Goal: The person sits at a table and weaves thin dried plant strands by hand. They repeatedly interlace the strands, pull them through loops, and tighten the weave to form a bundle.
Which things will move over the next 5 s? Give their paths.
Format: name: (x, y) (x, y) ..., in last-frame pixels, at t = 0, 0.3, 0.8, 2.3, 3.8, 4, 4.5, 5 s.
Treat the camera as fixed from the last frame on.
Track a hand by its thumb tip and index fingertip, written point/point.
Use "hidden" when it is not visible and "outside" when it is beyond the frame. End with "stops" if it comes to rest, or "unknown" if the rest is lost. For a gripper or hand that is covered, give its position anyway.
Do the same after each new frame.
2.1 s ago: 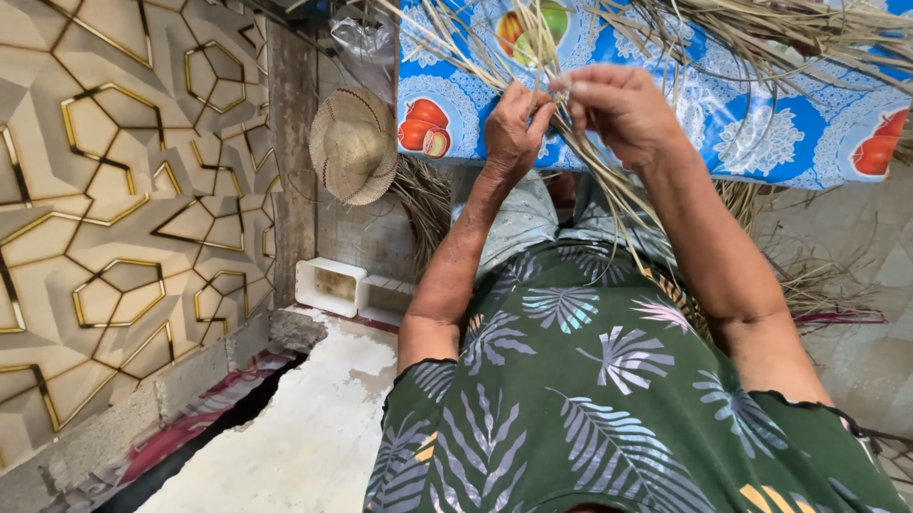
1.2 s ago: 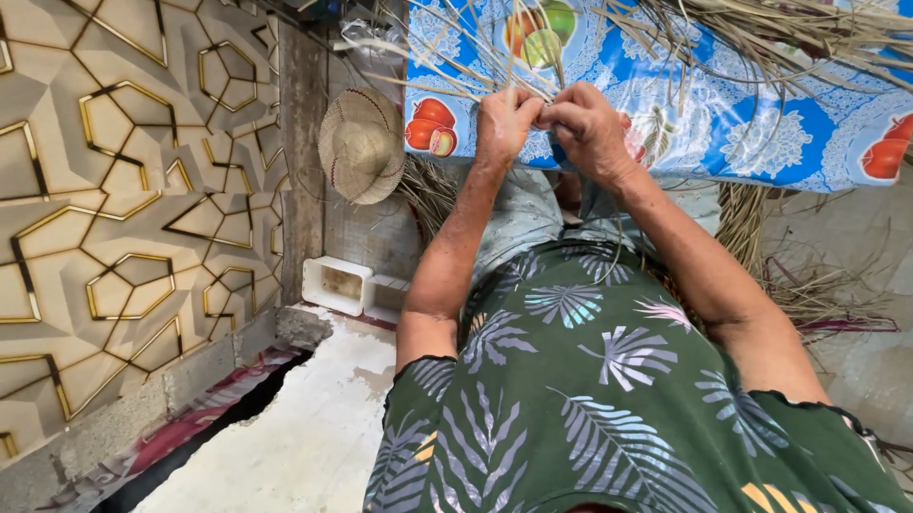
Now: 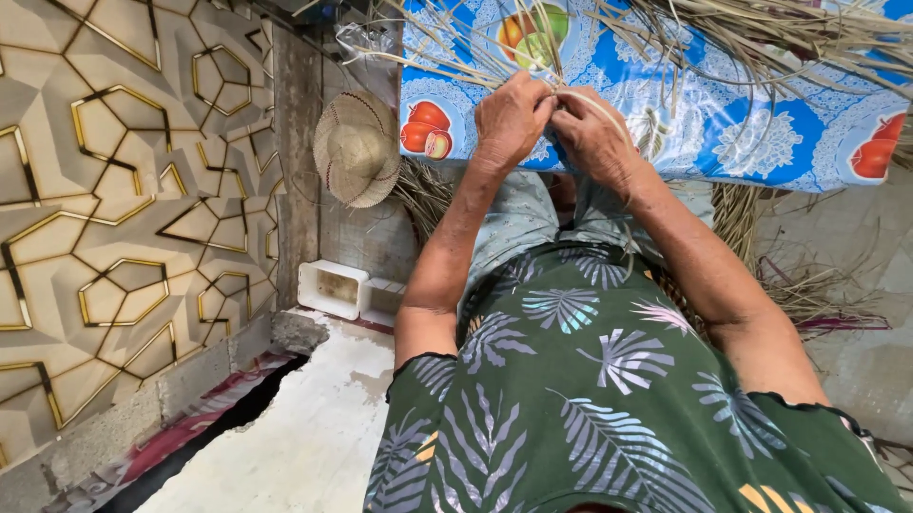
partly woven bundle of dried plant strands: (555, 93) (558, 92) (560, 101) (557, 126) (558, 133) stops
left hand: (555, 95)/(542, 105) (547, 92)/(545, 98) (552, 101)/(544, 109) (544, 115)/(533, 107) (550, 127)/(538, 133) (552, 123)/(541, 131) (542, 112)/(534, 141) (548, 132)/(534, 139)
right hand: (553, 115)/(551, 119) (579, 86)/(577, 85) (626, 57)/(613, 96) (573, 121)/(568, 147) (567, 127)/(560, 151) (567, 128)/(560, 152) (568, 131)/(552, 158) (565, 127)/(558, 169)

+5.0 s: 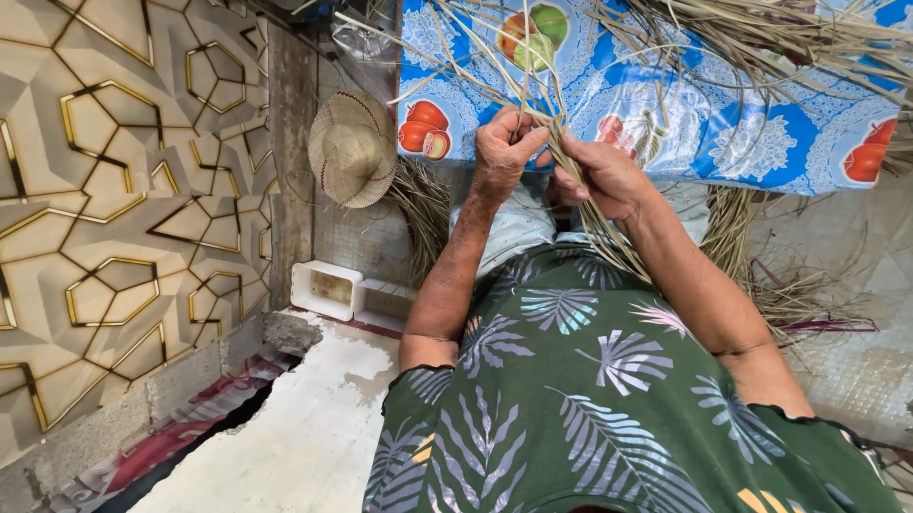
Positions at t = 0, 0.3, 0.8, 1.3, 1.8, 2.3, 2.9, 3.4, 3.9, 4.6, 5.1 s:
left hand: (545, 130)/(532, 137) (525, 119)/(521, 123) (527, 92)/(521, 105) (521, 124)/(525, 101) (531, 107)/(528, 108) (547, 118)/(537, 108) (549, 121)/(538, 107) (516, 105)/(523, 101) (462, 122)/(479, 119) (526, 120)/(527, 113) (499, 90)/(505, 85)
right hand: (563, 125)/(556, 167) (564, 135)/(549, 157) (553, 141)/(542, 161) (558, 138)/(570, 159) (556, 139)/(569, 144) (554, 141)/(566, 145) (555, 143)/(565, 146) (558, 140)/(568, 141) (560, 144)/(565, 155) (560, 136)/(561, 146) (559, 140)/(569, 164)

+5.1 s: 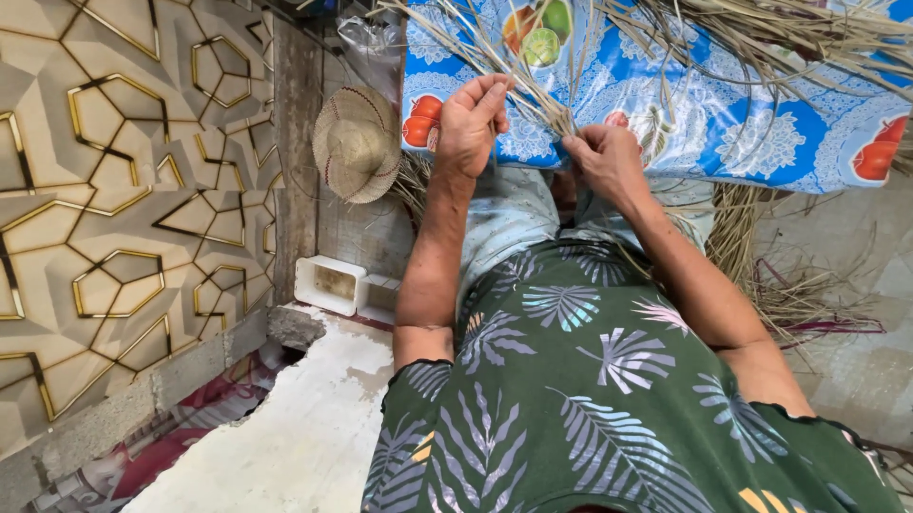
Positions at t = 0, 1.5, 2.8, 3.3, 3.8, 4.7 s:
partly woven bundle of dried plant strands: (564, 127) (581, 143) (576, 119) (574, 122) (567, 119) (548, 110)
left hand: (504, 88)/(510, 82) (449, 23)/(420, 60) (545, 111)/(544, 117) (559, 120)/(557, 117) (558, 125)/(556, 128) (541, 116)/(548, 110)
right hand: (565, 137)/(574, 162) (570, 186)/(576, 195) (727, 38)/(715, 55) (584, 139)/(586, 129) (571, 127)/(568, 119) (562, 118)/(561, 113)

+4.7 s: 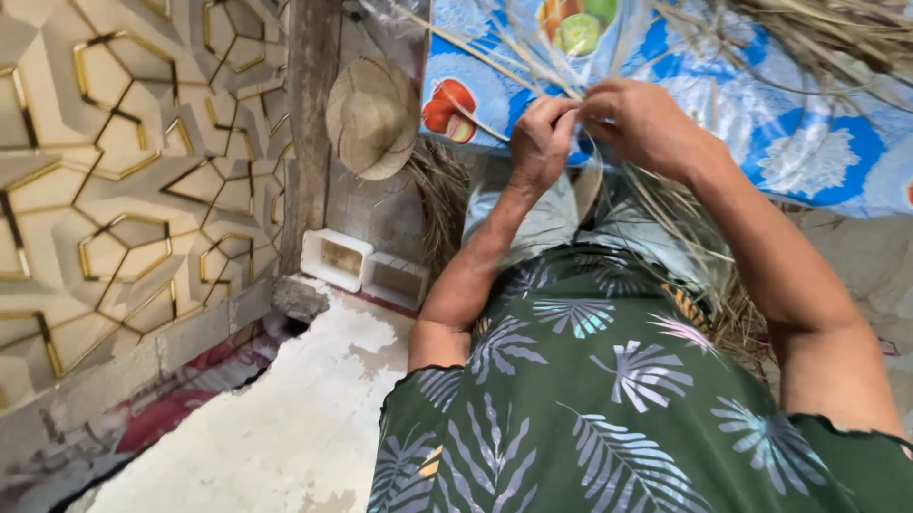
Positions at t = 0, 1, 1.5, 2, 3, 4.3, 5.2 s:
left hand: (571, 113)/(579, 106) (578, 110)/(579, 108) (573, 113)/(567, 121) (572, 109)/(576, 107) (581, 113)/(579, 114) (572, 96)/(561, 117) (566, 103)/(562, 108)
right hand: (596, 120)/(595, 114) (624, 432)/(575, 409) (562, 113)/(564, 109) (581, 130)/(584, 131) (583, 122)/(591, 126) (596, 87)/(591, 86) (611, 100)/(609, 99)

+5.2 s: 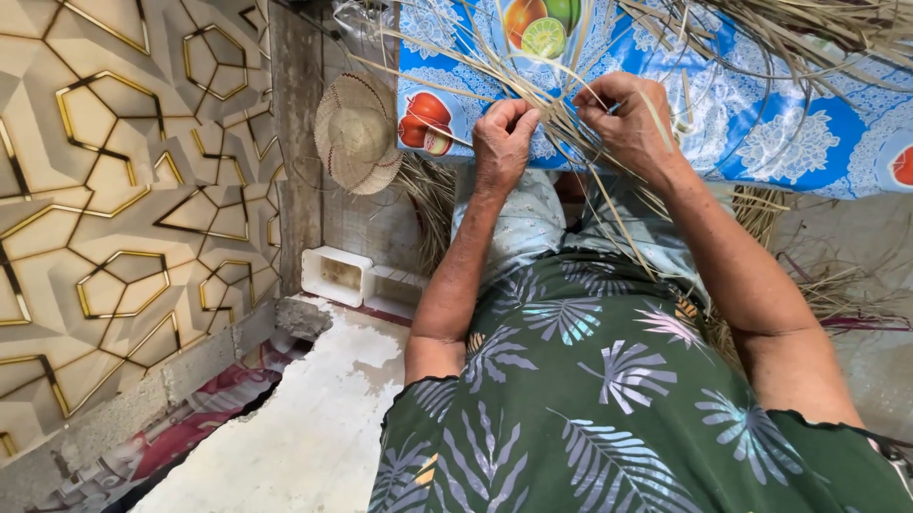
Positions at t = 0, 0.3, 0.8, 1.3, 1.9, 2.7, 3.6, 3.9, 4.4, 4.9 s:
partly woven bundle of dried plant strands: (553, 111) (553, 110) (555, 112) (558, 119) (561, 117) (566, 119) (560, 116) (561, 113) (568, 123) (569, 120)
left hand: (537, 112)/(534, 117) (537, 109)/(536, 110) (537, 123)/(542, 116) (546, 116)/(540, 125) (547, 114)/(544, 119) (547, 134)/(554, 119) (554, 114)/(554, 116) (553, 115)/(548, 123) (557, 116)/(547, 125) (546, 114)/(546, 112)
right hand: (580, 106)/(578, 105) (582, 105)/(577, 106) (582, 109)/(577, 110) (621, 76)/(608, 98) (577, 105)/(568, 101) (616, 41)/(599, 54) (567, 113)/(563, 114) (564, 135)/(571, 134) (662, 139)/(630, 187) (567, 146)/(593, 122)

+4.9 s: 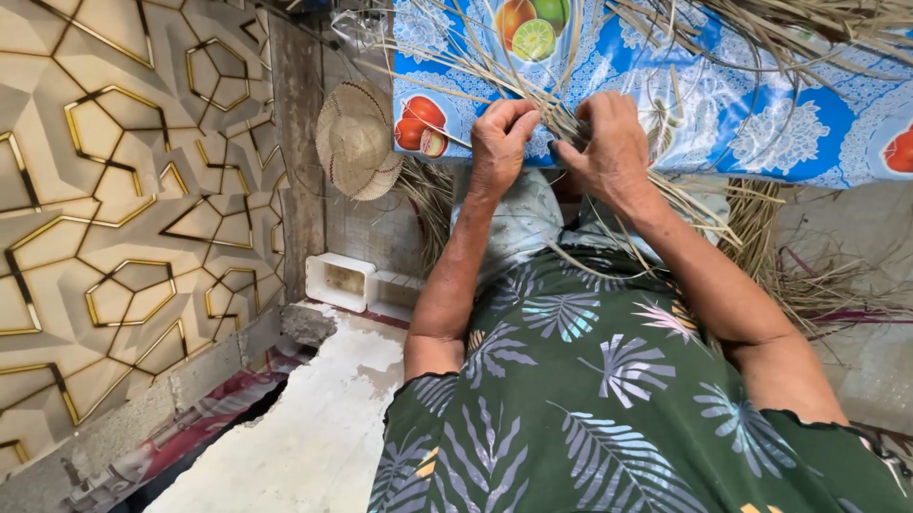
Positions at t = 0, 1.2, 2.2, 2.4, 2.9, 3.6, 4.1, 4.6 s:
right hand: (558, 144)/(583, 120) (570, 142)/(584, 124) (574, 139)/(584, 125) (572, 138)/(583, 125) (566, 137)/(580, 120) (549, 131)/(547, 132) (551, 126)/(559, 137) (562, 118)/(541, 124)

